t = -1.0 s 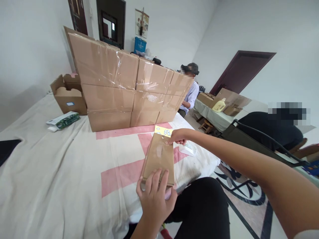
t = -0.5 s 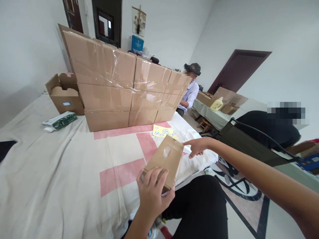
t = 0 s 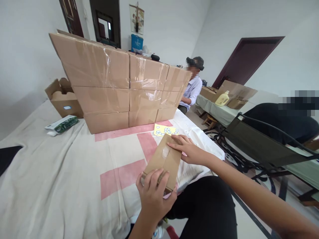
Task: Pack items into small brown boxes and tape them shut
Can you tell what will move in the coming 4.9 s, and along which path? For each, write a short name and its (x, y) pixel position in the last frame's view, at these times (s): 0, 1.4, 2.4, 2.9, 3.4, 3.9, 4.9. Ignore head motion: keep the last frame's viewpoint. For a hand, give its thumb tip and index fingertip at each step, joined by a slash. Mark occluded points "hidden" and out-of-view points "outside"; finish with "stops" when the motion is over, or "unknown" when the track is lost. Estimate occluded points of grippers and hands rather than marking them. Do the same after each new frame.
small taped brown box: (163, 163) (199, 158) (172, 141) (172, 141) (172, 141) (172, 141) (137, 153)
small white label sticker: hidden hidden hidden hidden hidden (171, 176) (174, 157)
right hand: (182, 155)/(167, 145) (202, 165)/(205, 163) (169, 191)/(172, 193) (171, 191)/(172, 193) (178, 181)/(184, 179) (175, 185)/(171, 179) (172, 162)/(177, 165)

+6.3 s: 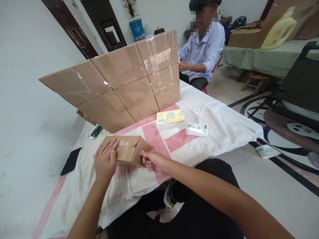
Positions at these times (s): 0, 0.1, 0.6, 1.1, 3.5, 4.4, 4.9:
small taped brown box: (127, 150) (126, 149) (126, 150) (125, 150) (215, 159) (217, 97) (204, 91)
small white label sticker: (142, 153) (142, 151) (142, 151) (142, 151) hidden (231, 107) (218, 96)
left hand: (113, 149)/(118, 141) (113, 149)/(118, 141) (115, 149)/(119, 141) (115, 149)/(118, 141) (216, 177)/(233, 163) (228, 107)/(224, 95) (215, 96)/(211, 87)
right hand: (141, 151)/(145, 161) (141, 154)/(148, 161) (140, 154)/(150, 153) (141, 155)/(145, 143) (222, 191)/(249, 175) (215, 126)/(222, 123) (211, 126)/(213, 122)

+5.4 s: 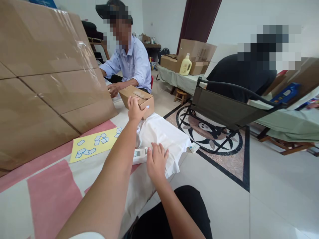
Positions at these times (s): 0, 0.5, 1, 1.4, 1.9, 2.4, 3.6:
small white label sticker: (148, 107) (146, 106) (145, 104) (144, 102) (138, 101) hidden hidden
left hand: (146, 108)/(140, 99) (145, 107)/(138, 98) (144, 104)/(138, 96) (142, 101)/(137, 93) outside/(4, 221) outside unknown

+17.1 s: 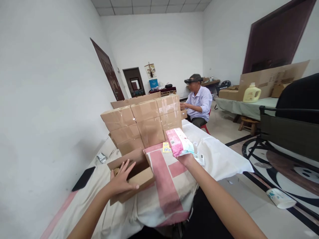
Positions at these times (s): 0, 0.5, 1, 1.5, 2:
small open brown box: (131, 175) (133, 173) (141, 177) (152, 184) (150, 179)
pink and blue tissue pack: (179, 143) (182, 142) (165, 140) (155, 151) (155, 158)
left hand: (139, 188)/(135, 164) (136, 174)/(131, 157) (145, 181)/(141, 157) (156, 186)/(151, 162) (138, 177)/(140, 168)
right hand: (181, 140)/(175, 138) (184, 139)/(179, 136) (172, 141)/(168, 139) (157, 161)/(159, 147) (159, 166)/(158, 153)

